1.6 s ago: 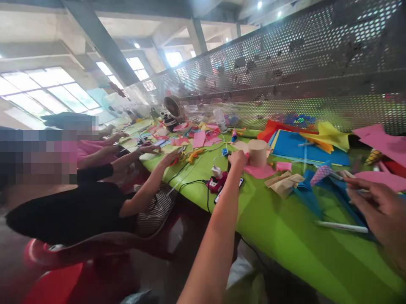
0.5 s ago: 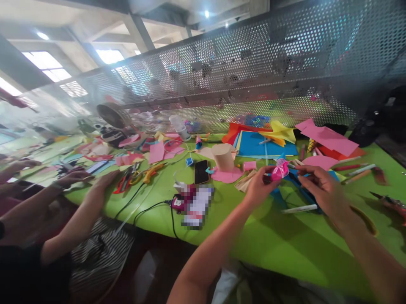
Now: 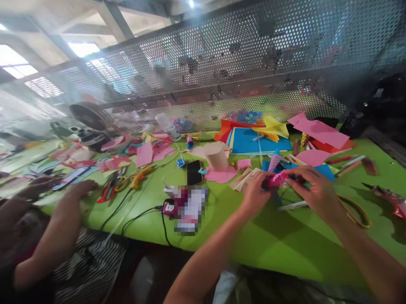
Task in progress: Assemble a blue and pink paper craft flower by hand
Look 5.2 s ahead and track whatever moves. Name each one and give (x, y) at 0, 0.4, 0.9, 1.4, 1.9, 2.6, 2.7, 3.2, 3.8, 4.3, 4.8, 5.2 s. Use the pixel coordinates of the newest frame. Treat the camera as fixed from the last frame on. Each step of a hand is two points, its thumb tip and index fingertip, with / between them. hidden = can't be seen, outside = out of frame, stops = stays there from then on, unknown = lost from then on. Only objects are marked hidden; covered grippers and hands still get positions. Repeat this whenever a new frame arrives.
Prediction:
pink plastic bag of clay: (278, 179) (277, 180) (275, 182) (275, 184) (275, 185) (273, 186) (273, 187) (271, 184) (253, 175) (240, 180) (230, 184) (230, 184)
small pink clay ball: hidden hidden hidden hidden hidden hidden hidden hidden (295, 174) (295, 174) (279, 186) (274, 186)
left hand: (277, 189)/(276, 177) (276, 190)/(275, 178) (280, 185)/(276, 181) (282, 187)/(278, 185) (281, 187)/(277, 185) (282, 189)/(276, 191) (281, 190)/(276, 192) (278, 183)/(273, 187) (257, 170)/(253, 179) (235, 181)/(234, 179) (279, 186)/(280, 185) (274, 182)/(268, 186)
right hand: (288, 179)/(285, 174) (287, 180)/(285, 176) (283, 185)/(280, 179) (285, 186)/(284, 185) (286, 186)/(283, 185) (285, 189)/(282, 191) (286, 190)/(283, 191) (279, 186)/(279, 183) (296, 176)/(298, 175) (296, 178)/(298, 171) (281, 189)/(280, 185) (287, 185)/(290, 184)

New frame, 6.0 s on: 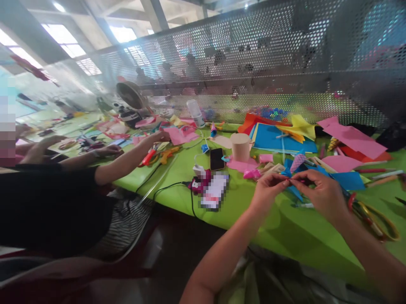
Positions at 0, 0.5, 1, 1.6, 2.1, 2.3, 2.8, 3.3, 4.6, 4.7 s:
small pink clay ball: (291, 178) (276, 173) hidden hidden hidden hidden hidden hidden (297, 205) (293, 203)
left hand: (293, 182)/(287, 181) (253, 179)/(254, 167) (256, 177)/(257, 167) (259, 174)/(255, 167) (255, 164)/(253, 156) (249, 159)/(268, 155) (268, 170)/(284, 158) (282, 175)/(292, 164) (281, 183)/(304, 183) (277, 181)/(300, 181)
right hand: (289, 179)/(290, 181) (278, 171)/(280, 173) (264, 169)/(263, 171) (261, 174)/(256, 173) (265, 173)/(264, 169) (261, 202)/(252, 180) (269, 209)/(267, 178) (282, 193)/(285, 168) unknown

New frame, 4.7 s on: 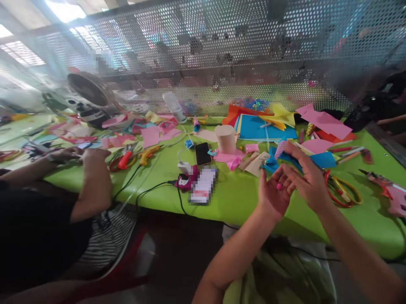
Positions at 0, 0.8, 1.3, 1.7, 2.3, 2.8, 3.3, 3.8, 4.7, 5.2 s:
small pink clay ball: (279, 186) (299, 168) (312, 154) (324, 154) (330, 153) (340, 139) (324, 142) (325, 143) stops
blue and pink cone-shaped paper flower: (279, 150) (279, 150) (279, 150) (282, 147) (301, 150) (301, 154) (301, 157) stops
left hand: (264, 167)/(284, 165) (269, 150)/(277, 147) (297, 151)/(297, 150) (284, 155)/(280, 145) (294, 158)/(300, 149) (306, 163)/(301, 153) (305, 167)/(305, 152) (306, 169)/(306, 155) (305, 164)/(306, 155) (306, 164)/(306, 155)

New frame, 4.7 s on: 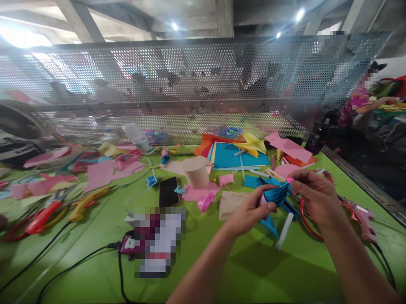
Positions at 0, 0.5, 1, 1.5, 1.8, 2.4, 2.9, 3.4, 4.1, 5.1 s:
left hand: (277, 205)/(278, 189) (278, 205)/(278, 189) (277, 205)/(278, 189) (276, 204)/(277, 188) (280, 207)/(277, 189) (275, 204)/(275, 188) (279, 206)/(276, 190) (277, 207)/(277, 189) (274, 209)/(280, 195) (276, 214)/(281, 196)
right hand: (291, 181)/(291, 177) (288, 181)/(289, 177) (288, 182)/(288, 178) (291, 180)/(289, 170) (287, 183)/(287, 178) (290, 181)/(286, 171) (290, 180)/(287, 175) (287, 181)/(286, 178) (293, 181)/(285, 176) (298, 181)/(286, 181)

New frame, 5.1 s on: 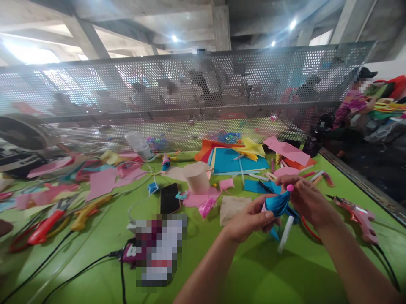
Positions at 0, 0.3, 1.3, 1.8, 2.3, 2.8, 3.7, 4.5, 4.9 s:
small pink clay ball: (290, 187) (290, 188) (288, 183) (288, 182) (285, 181) stops
left hand: (274, 216)/(280, 199) (278, 218)/(281, 197) (280, 218)/(280, 196) (283, 217)/(280, 195) (282, 215)/(278, 196) (282, 215)/(277, 197) (282, 214)/(278, 196) stops
right hand: (295, 183)/(284, 183) (291, 184)/(288, 188) (288, 181)/(286, 178) (283, 183)/(286, 179) stops

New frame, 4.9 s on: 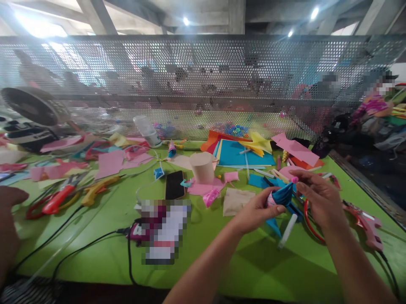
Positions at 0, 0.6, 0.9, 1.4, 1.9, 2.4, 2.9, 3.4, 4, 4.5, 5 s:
small pink clay ball: (294, 180) (295, 181) (293, 179) (300, 188) (297, 184) (296, 181) (294, 179) (298, 187) (299, 189) (298, 189) (296, 185)
blue and pink cone-shaped paper flower: (281, 196) (282, 197) (280, 195) (284, 203) (282, 201) (281, 196) (279, 196) (283, 202) (283, 205) (283, 204) (282, 200)
left hand: (290, 209)/(285, 194) (292, 211)/(286, 195) (288, 209)/(283, 194) (286, 217)/(282, 213) (287, 215)/(285, 206) (293, 212)/(284, 190) (288, 210)/(284, 193) (287, 216)/(286, 208) (284, 217)/(280, 214) (284, 216)/(282, 211) (290, 214)/(286, 199)
right hand: (295, 182)/(293, 174) (294, 182)/(293, 184) (293, 184)/(291, 175) (300, 190)/(294, 186) (300, 191)/(291, 177) (295, 184)/(295, 180) (295, 188)/(293, 172) (297, 189)/(296, 189) (297, 192)/(297, 184) (296, 191)/(295, 184) (296, 186)/(296, 182)

